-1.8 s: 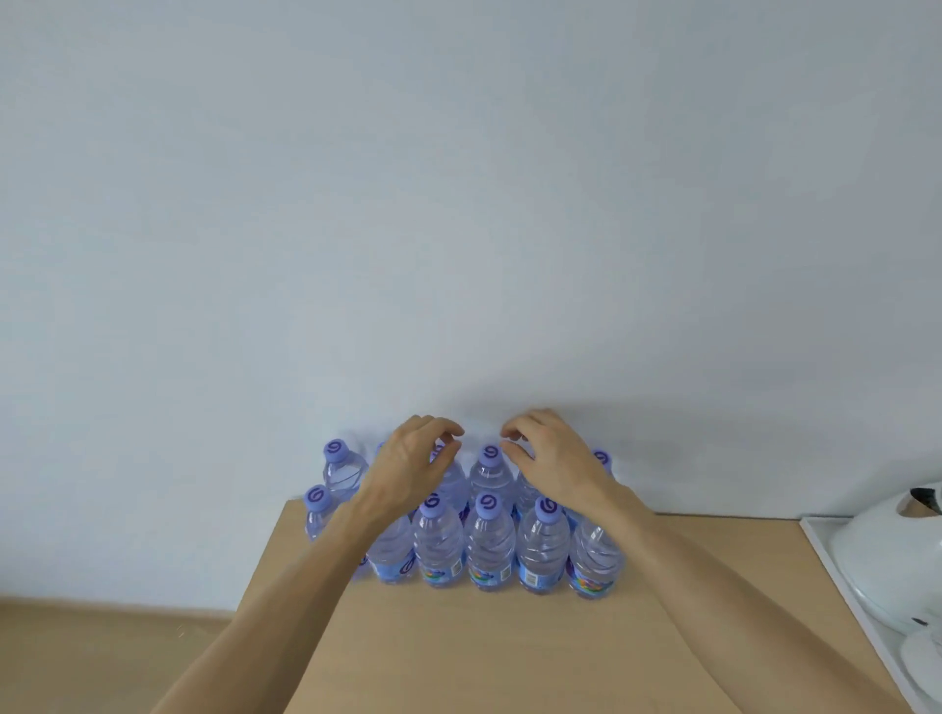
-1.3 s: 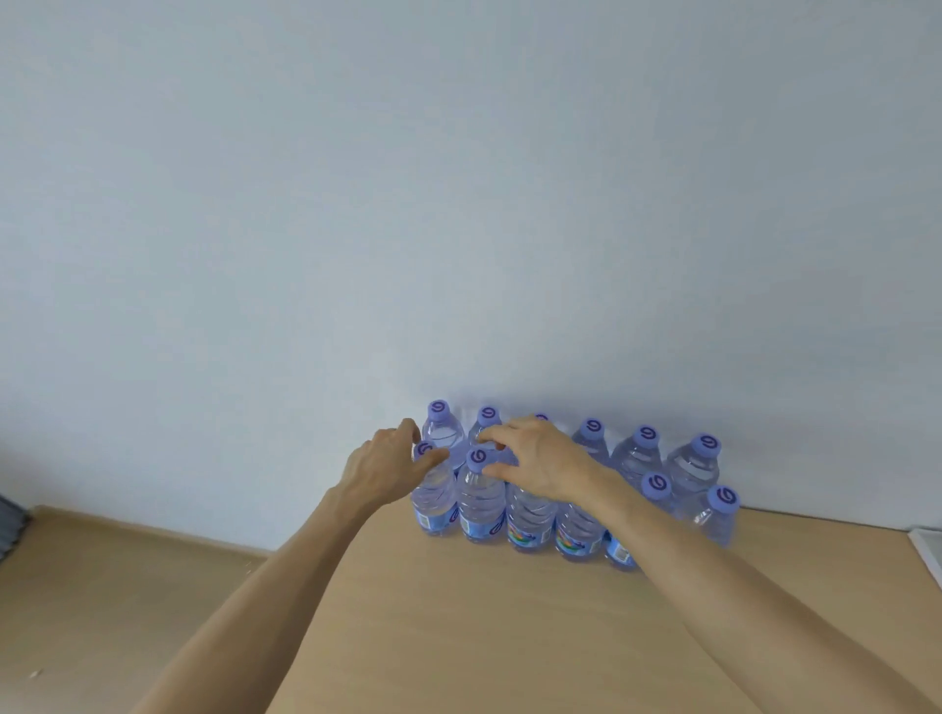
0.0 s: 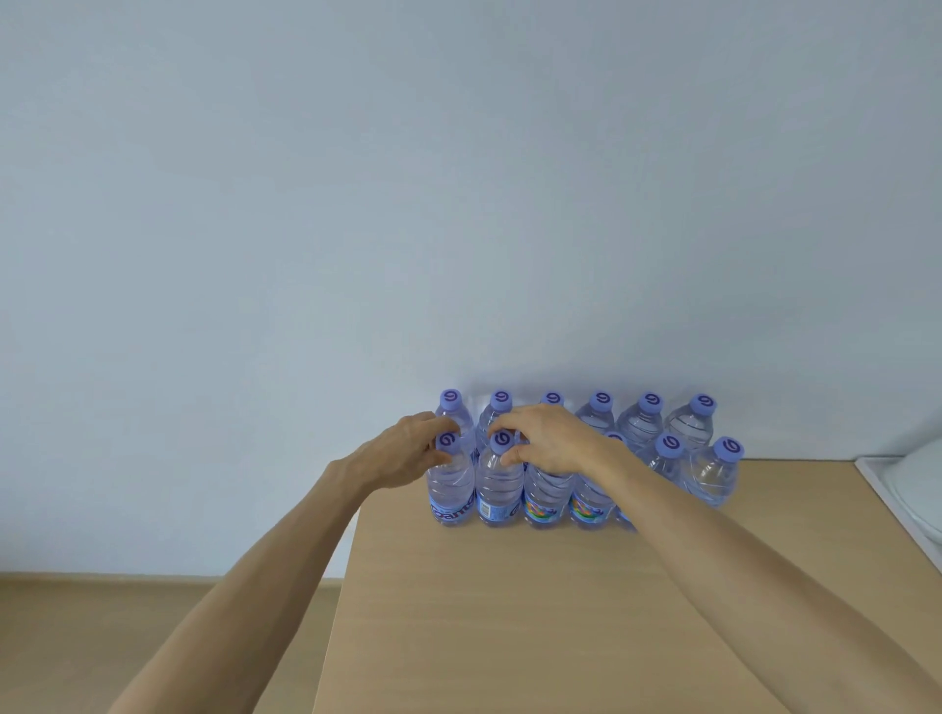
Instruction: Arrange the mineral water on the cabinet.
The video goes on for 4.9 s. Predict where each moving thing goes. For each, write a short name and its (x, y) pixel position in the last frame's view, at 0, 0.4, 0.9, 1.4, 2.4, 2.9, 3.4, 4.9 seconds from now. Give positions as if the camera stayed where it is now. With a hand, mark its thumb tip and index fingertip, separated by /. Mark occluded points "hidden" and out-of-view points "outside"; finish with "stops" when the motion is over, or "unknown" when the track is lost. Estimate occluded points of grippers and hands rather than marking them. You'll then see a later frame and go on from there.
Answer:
left hand: (446, 453)/(447, 442) (447, 452)/(450, 440) (451, 452)/(447, 441) (455, 456)/(447, 430) (445, 449)/(443, 437) (446, 450)/(445, 437) (445, 451)/(447, 438) (499, 451)/(502, 417)
right hand: (499, 457)/(491, 434) (499, 453)/(494, 433) (497, 454)/(494, 434) (499, 452)/(489, 432) (497, 454)/(492, 435) (497, 456)/(500, 436) (491, 454)/(504, 435) (549, 442)/(559, 422)

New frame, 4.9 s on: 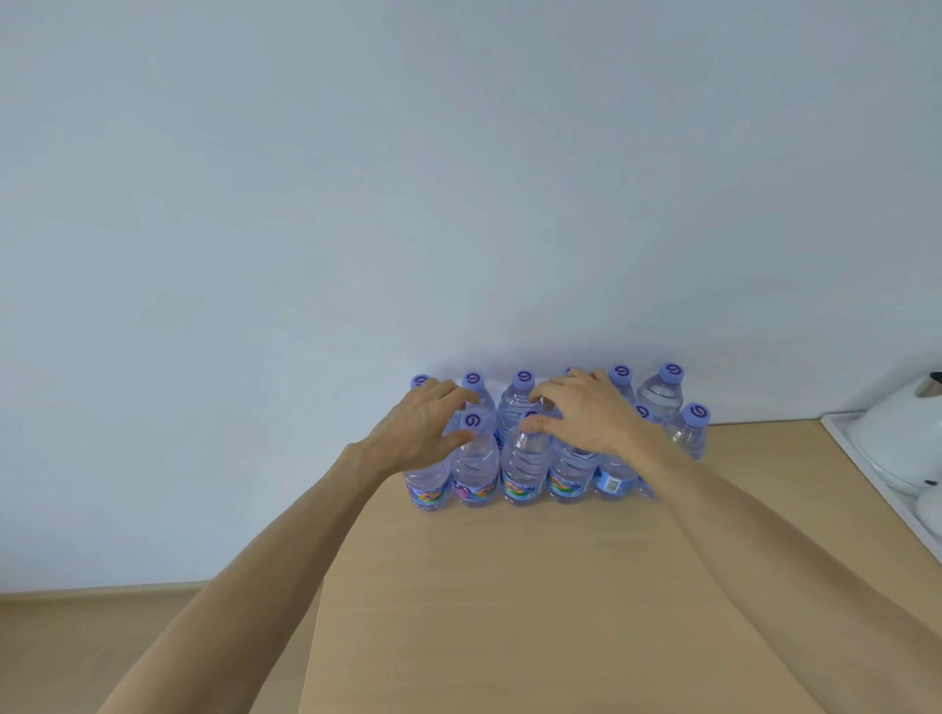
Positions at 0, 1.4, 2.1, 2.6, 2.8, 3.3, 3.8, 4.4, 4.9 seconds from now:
water bottle with purple cap: (475, 462) (508, 454) stops
water bottle with purple cap: (620, 465) (620, 465) (620, 465) (620, 465) (652, 454) (662, 459) stops
water bottle with purple cap: (684, 437) (684, 437) (684, 437) (684, 437) (702, 452) (709, 452) stops
left hand: (472, 433)/(474, 399) (534, 428)/(526, 412) (537, 429)/(520, 415) (616, 419)/(602, 392) (650, 423)/(627, 396) (647, 429)/(641, 417) (640, 426)/(633, 416) (633, 424)/(638, 412) (645, 425)/(633, 412)
right hand: (521, 421)/(531, 401) (570, 431)/(578, 414) (572, 430)/(582, 413) (636, 415)/(638, 394) (673, 435)/(676, 407) (678, 429)/(696, 412) stops

